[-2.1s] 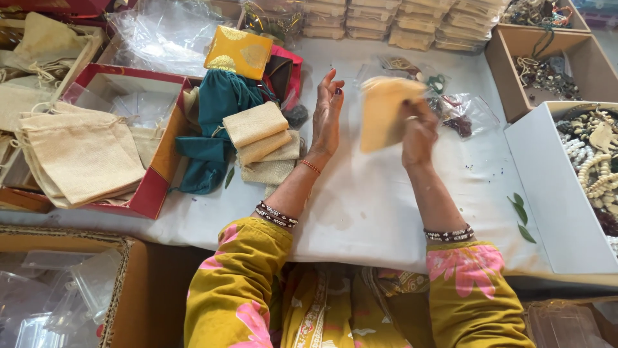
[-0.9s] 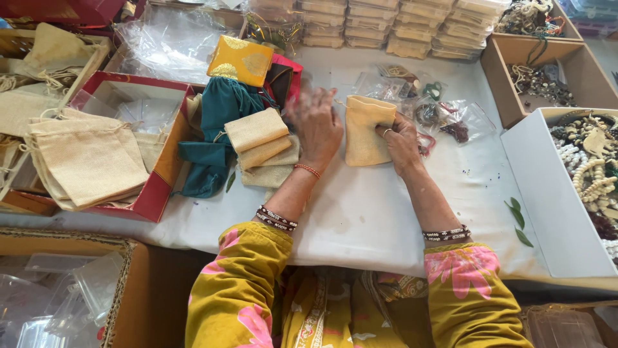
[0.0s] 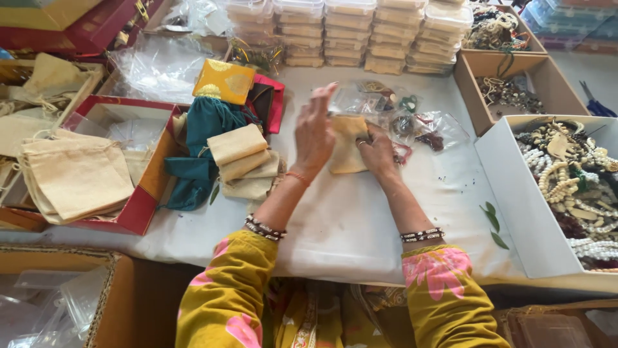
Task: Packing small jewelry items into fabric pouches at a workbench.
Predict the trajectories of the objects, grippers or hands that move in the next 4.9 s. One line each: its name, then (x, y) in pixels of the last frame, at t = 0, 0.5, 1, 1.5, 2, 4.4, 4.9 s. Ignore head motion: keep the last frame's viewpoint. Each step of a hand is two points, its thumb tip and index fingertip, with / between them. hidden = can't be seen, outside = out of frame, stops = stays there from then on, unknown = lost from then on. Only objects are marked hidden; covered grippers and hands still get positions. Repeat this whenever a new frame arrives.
beige drawstring pouch: (349, 144) (348, 144) (353, 141) (350, 145) (347, 138) (288, 136) (288, 136)
left hand: (321, 121)/(333, 83) (342, 124)/(331, 86) (348, 142)/(350, 127) (335, 142)/(343, 138) (328, 123)/(338, 125) unknown
right hand: (358, 139)/(357, 123) (357, 139)/(355, 127) (362, 138)/(358, 124) (376, 145)/(367, 134) (358, 138)/(356, 130) (354, 137)/(351, 137) (353, 138)/(350, 139)

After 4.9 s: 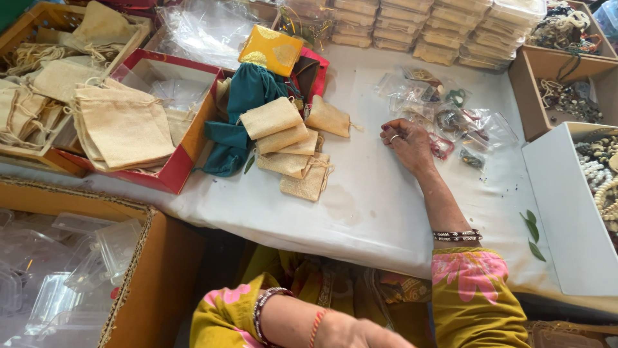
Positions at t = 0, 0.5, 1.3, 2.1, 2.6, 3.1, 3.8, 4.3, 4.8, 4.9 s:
beige drawstring pouch: (126, 126) (126, 126) (156, 88) (386, 113) (379, 122) (382, 113) (370, 97) stops
small clear packet of pale jewelry: hidden hidden hidden (414, 109) (414, 109) (414, 109) (409, 106) (389, 121) (395, 112) (404, 107)
right hand: (387, 128)/(383, 128) (388, 129)/(384, 129) (388, 131)/(384, 129) (388, 125)/(379, 126) (391, 122)/(385, 122) (390, 126)/(388, 124) (418, 120)/(421, 108) (398, 125)/(404, 104) (396, 117)/(407, 116) (404, 114)/(416, 115)

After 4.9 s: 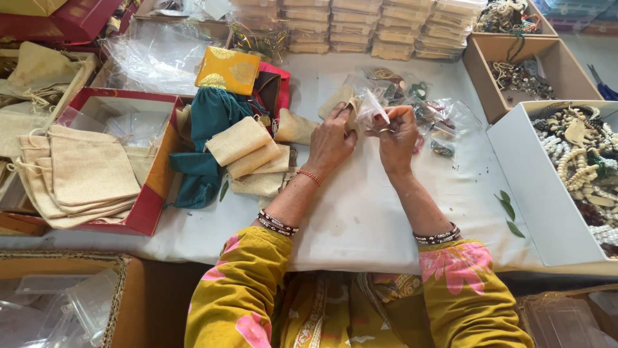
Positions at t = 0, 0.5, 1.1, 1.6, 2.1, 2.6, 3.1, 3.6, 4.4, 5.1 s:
beige drawstring pouch: (337, 103) (338, 101) (341, 100) (350, 103) (350, 100) (353, 103) (343, 96) (374, 114) (365, 123) (365, 120)
left hand: (350, 133)/(348, 103) (353, 132)/(354, 104) (355, 135)/(360, 105) (362, 141)/(368, 109) (356, 128)/(351, 101) (359, 138)/(366, 105) (343, 117)/(339, 92) (350, 118)/(352, 102) (353, 109)/(351, 101) (356, 116)/(358, 108)
right hand: (373, 117)/(384, 117) (357, 124)/(370, 119) (359, 120)/(376, 121) (365, 123)/(381, 123) (361, 126)/(364, 117) (365, 125)/(378, 114) (375, 112)/(381, 104) (374, 127)/(373, 110) (385, 111)/(378, 102) (374, 123)/(375, 111)

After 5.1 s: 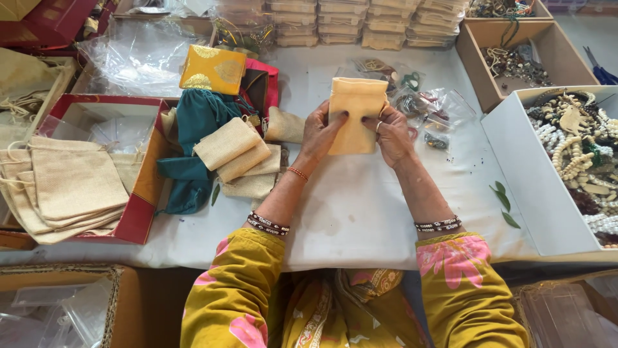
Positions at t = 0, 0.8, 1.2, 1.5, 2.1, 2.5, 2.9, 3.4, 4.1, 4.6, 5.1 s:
beige drawstring pouch: (355, 116) (343, 121) (350, 114) (313, 98) (280, 115) (266, 111) stops
beige drawstring pouch: (77, 177) (77, 177) (77, 177) (77, 177) (77, 177) (77, 177) (77, 177) (72, 155) (308, 98) (336, 101) (325, 100)
left hand: (346, 112)/(348, 104) (322, 111)/(327, 111) (336, 102)/(337, 100) (309, 93)/(295, 69) (275, 107)/(277, 101) (309, 113)/(311, 106) (123, 124)/(110, 109) (59, 153)/(38, 135) (321, 106)/(331, 98) (334, 111)/(327, 87) (325, 111)/(327, 98)
right hand: (364, 119)/(365, 106) (358, 129)/(353, 113) (359, 117)/(355, 109) (358, 114)/(354, 115) (349, 122)/(348, 124) (350, 124)/(346, 123) (348, 121)/(345, 123) (348, 121)/(345, 122) (346, 123)/(345, 108) (346, 116)/(347, 117) (403, 106)/(413, 87)

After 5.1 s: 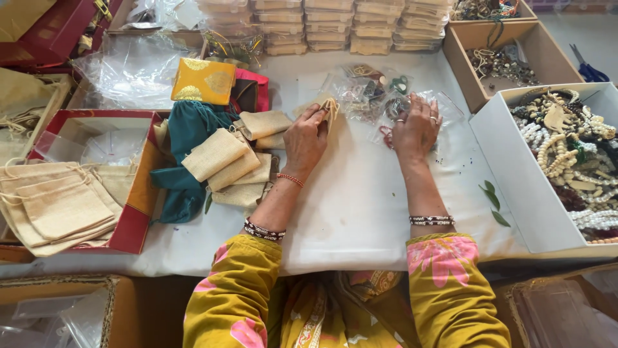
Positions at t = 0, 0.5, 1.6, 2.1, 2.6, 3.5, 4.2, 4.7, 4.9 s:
small clear packet of brown beads: (397, 108) (392, 113) (344, 116) (351, 114) (348, 117) (349, 118) (360, 123) (341, 116) (349, 116)
left hand: (322, 122)/(323, 109) (325, 129)/(325, 112) (332, 135)/(330, 115) (337, 133)/(334, 109) (332, 134)/(332, 108) (330, 134)/(327, 105) (340, 136)/(347, 109) (330, 129)/(327, 100) (336, 132)/(341, 104)
right hand: (399, 113)/(409, 94) (387, 120)/(399, 108) (336, 129)/(342, 111) (340, 121)/(356, 115) (341, 134)/(348, 118) (343, 125)/(352, 121) (345, 125)/(353, 129) (337, 129)/(341, 122) (342, 129)/(345, 126)

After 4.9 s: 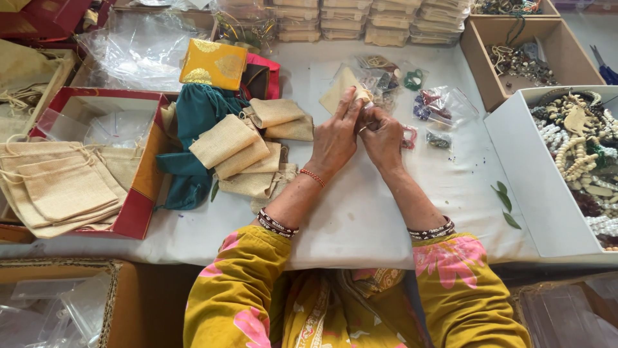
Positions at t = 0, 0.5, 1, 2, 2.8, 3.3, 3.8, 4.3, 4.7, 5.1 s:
beige drawstring pouch: (345, 93) (361, 103) (357, 110) (361, 114) (369, 116) (374, 117) (368, 117) (367, 128) (346, 118) (363, 105)
left hand: (351, 125)/(358, 97) (362, 136)/(379, 111) (367, 142)/(390, 112) (346, 97)/(349, 96) (339, 96)/(333, 80) (344, 98)/(342, 84) (361, 112)/(366, 107) (356, 117)/(362, 115) (332, 103)/(338, 105) (339, 99)/(344, 99)
right hand: (357, 123)/(360, 119) (369, 117)/(379, 109) (375, 115)/(377, 115) (378, 109)/(374, 98) (388, 101)/(380, 97) (394, 98)/(386, 98) (384, 105)/(382, 100) (384, 120)/(385, 110) (370, 126)/(358, 108) (367, 109)/(366, 99)

